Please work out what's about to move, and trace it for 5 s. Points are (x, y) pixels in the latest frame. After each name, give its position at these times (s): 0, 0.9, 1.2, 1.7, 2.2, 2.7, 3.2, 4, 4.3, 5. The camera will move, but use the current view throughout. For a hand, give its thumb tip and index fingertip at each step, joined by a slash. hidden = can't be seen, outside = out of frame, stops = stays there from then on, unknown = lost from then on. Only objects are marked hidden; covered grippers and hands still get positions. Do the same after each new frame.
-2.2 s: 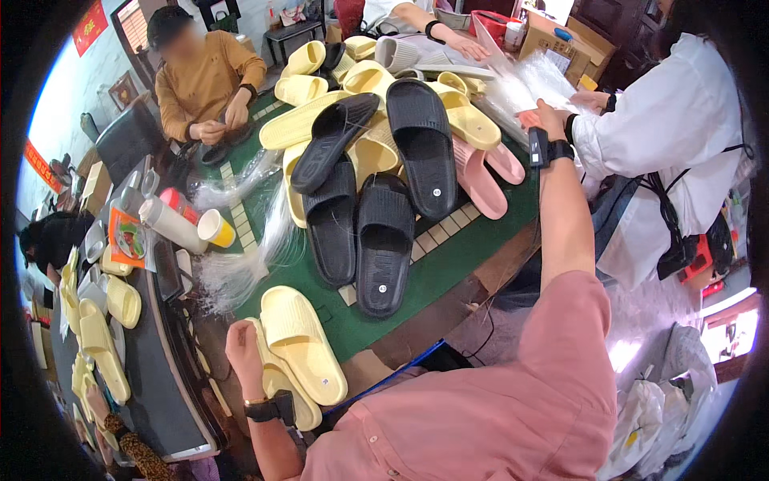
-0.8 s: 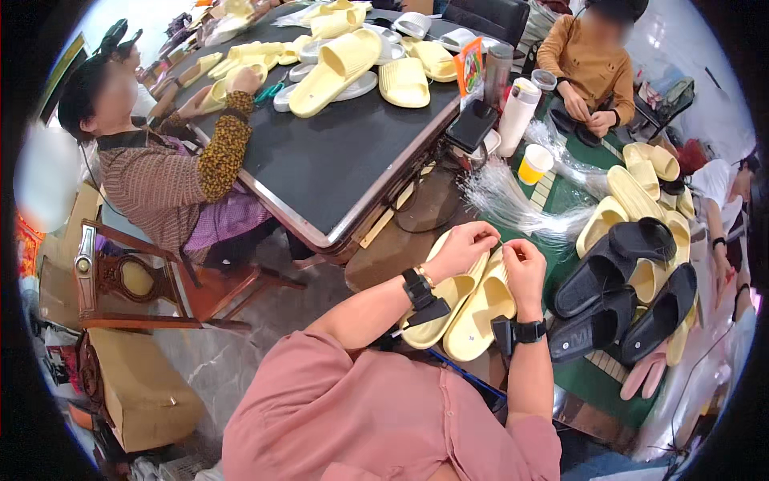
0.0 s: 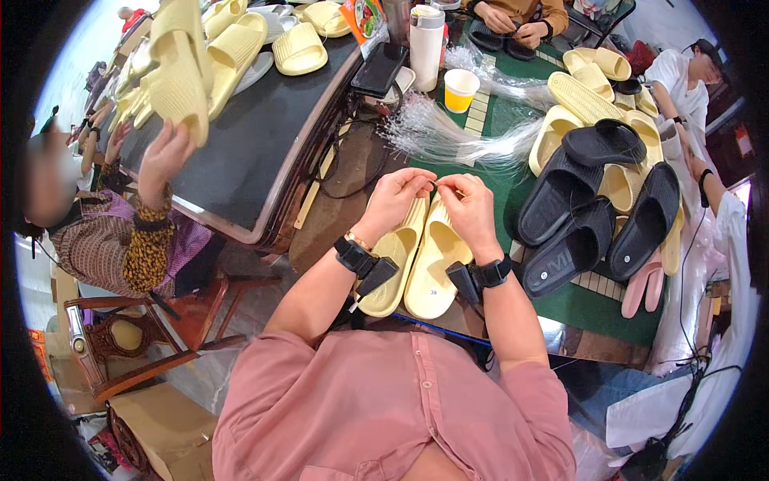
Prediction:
left hand: (425, 179)/(433, 178) (423, 178)/(431, 178) (424, 179)/(432, 180) (428, 180)/(427, 180) (432, 183)/(431, 184) (437, 187)/(436, 184) (433, 183)/(432, 181) (355, 334)/(356, 335) unknown
right hand: (442, 188)/(442, 185) (444, 187)/(442, 185) (443, 188)/(442, 186) (444, 187)/(443, 186) (445, 189)/(445, 188) (449, 190)/(448, 186) (443, 184)/(441, 181) (459, 181)/(455, 172) (457, 180)/(452, 173) (454, 184)/(450, 180)

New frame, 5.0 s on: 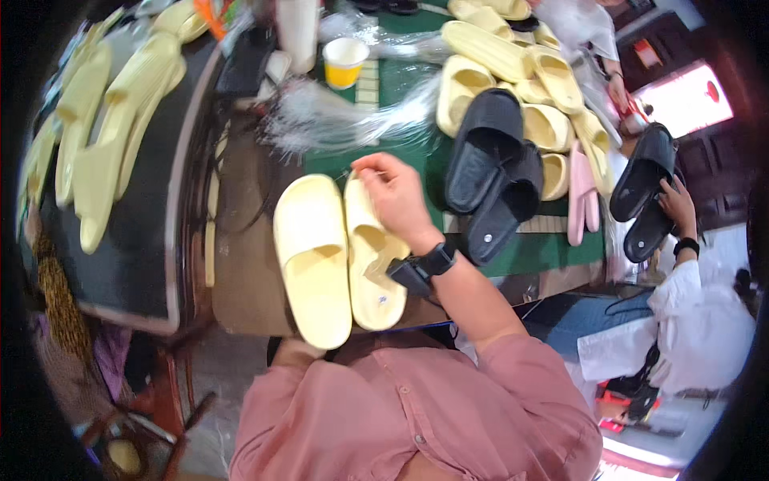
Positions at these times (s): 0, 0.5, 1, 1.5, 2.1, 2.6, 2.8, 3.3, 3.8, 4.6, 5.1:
pale yellow slipper: (314, 260) (314, 260) (314, 260) (314, 260) (314, 260) (314, 260) (314, 260) (329, 260) (540, 96) (524, 97) (524, 97)
pale yellow slipper: (375, 259) (375, 259) (375, 259) (375, 259) (375, 259) (375, 259) (374, 237) (384, 199) (583, 117) (569, 131) (569, 131)
pale yellow slipper: (101, 180) (101, 180) (101, 180) (101, 180) (101, 180) (101, 180) (101, 180) (101, 180) (116, 134) (309, 262) (323, 257)
pale yellow slipper: (142, 90) (142, 90) (142, 90) (142, 90) (142, 90) (142, 90) (142, 90) (142, 90) (176, 83) (461, 205) (397, 246)
right hand: (363, 172)/(357, 168) (355, 175)/(350, 173) (356, 174)/(349, 172) (355, 176)/(351, 173) (362, 172)/(357, 169) (381, 262)/(380, 259) (356, 287)/(373, 277) (361, 231)/(376, 237) (534, 112)/(537, 125) (517, 174)/(504, 161) (411, 212)/(420, 171)

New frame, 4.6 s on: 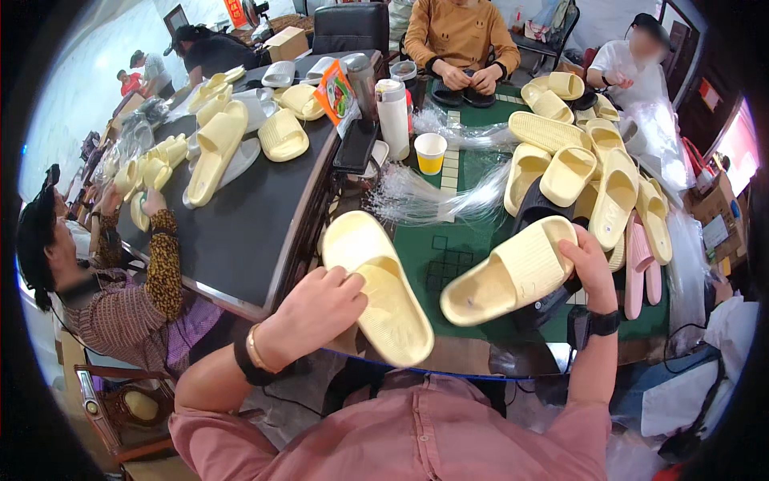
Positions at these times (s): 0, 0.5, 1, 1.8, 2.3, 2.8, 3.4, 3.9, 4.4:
pale yellow slipper: (379, 289) (393, 294) (397, 302) (391, 298) stops
pale yellow slipper: (511, 272) (456, 302) (446, 306) (442, 311) stops
white flip-lid thermos: (393, 119) (393, 119) (393, 119) (399, 121) (393, 89) (435, 172) (451, 254) (422, 230) (469, 202)
left hand: (348, 311)/(349, 306) (381, 301)/(388, 272) (375, 275)/(375, 246) (378, 226)/(383, 215) (373, 217)/(378, 203) (369, 222)/(373, 210) (371, 232)/(375, 218) (362, 245)/(366, 229) (362, 247)/(366, 232)
right hand: (560, 244)/(550, 234) (473, 278)/(485, 245) (460, 305)/(462, 255) (386, 122)/(414, 97) (382, 94)/(401, 69) (427, 214)/(423, 137) (443, 263)/(457, 158) (434, 289)/(434, 202) (443, 267)/(456, 163)

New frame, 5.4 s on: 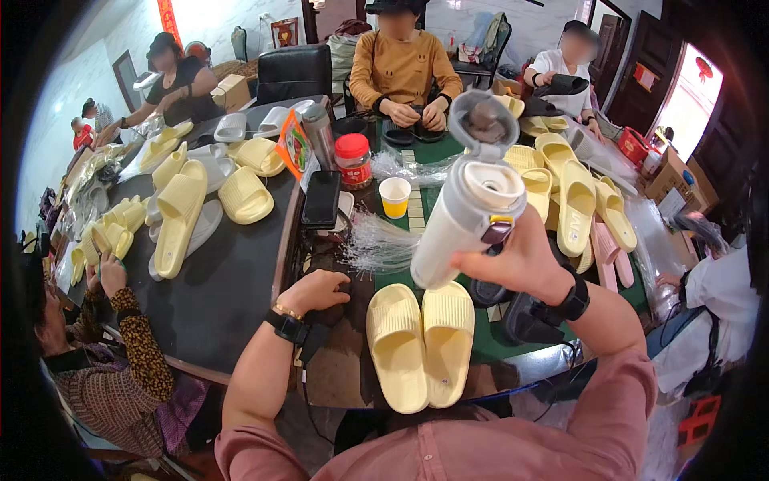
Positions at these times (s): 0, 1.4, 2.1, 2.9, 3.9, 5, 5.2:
white flip-lid thermos: (466, 222) (458, 314) (484, 324) (533, 310) (593, 314) (656, 297) (651, 315)
right hand: (455, 269)/(457, 198) (442, 343)/(430, 267) (472, 353)/(479, 286) (527, 318)/(538, 275) (559, 333)/(634, 278) (615, 338)/(695, 280) (615, 341)/(694, 282)

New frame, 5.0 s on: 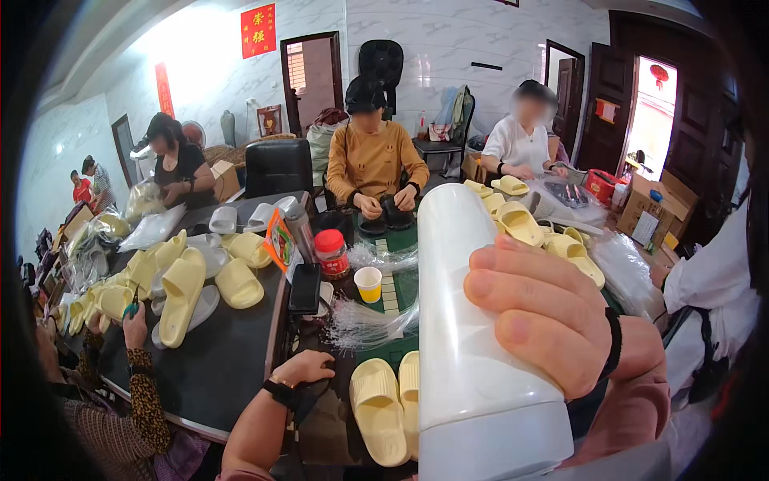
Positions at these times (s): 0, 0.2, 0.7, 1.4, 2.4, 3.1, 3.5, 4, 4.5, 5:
white flip-lid thermos: (481, 337) (483, 349) (427, 367) (428, 400) (443, 375) (445, 377) (464, 381) (435, 388) (436, 384) (428, 361)
right hand: (465, 368)/(504, 321) (471, 370)/(508, 322) (434, 383)/(436, 330) (418, 415)/(418, 356) (440, 398)/(442, 338) (442, 398)/(449, 338) (450, 406)/(442, 355) (423, 386)/(424, 330) (426, 397)/(423, 345) (426, 365)/(426, 326)

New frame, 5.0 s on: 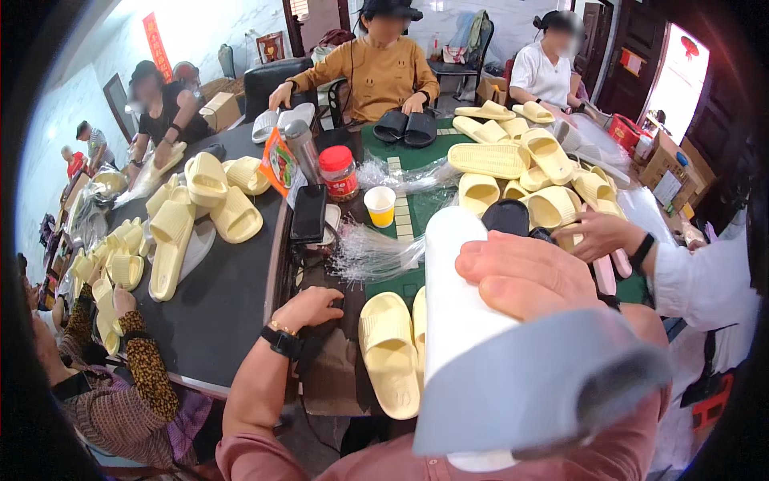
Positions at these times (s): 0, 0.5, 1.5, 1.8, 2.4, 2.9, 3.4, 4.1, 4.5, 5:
white flip-lid thermos: (475, 319) (502, 332) (568, 320) (582, 331) (617, 329) (564, 356) (441, 362) (382, 291) (384, 218) (358, 137)
left hand: (340, 314)/(340, 296) (343, 313)/(343, 294) (345, 312)/(345, 296) (343, 310)/(345, 295) (346, 308)/(344, 291) (343, 312)/(343, 296) (343, 305)/(343, 289) (340, 289)/(345, 232) (320, 287)/(350, 266) (300, 240)/(306, 227)
right hand: (469, 321)/(476, 269) (493, 341)/(526, 293) (534, 350)/(612, 294) (544, 359)/(634, 301) (562, 355)/(676, 299) (535, 368)/(607, 318) (431, 371)/(420, 300) (391, 315)/(372, 262) (377, 244)/(379, 198) (349, 137)/(356, 116)

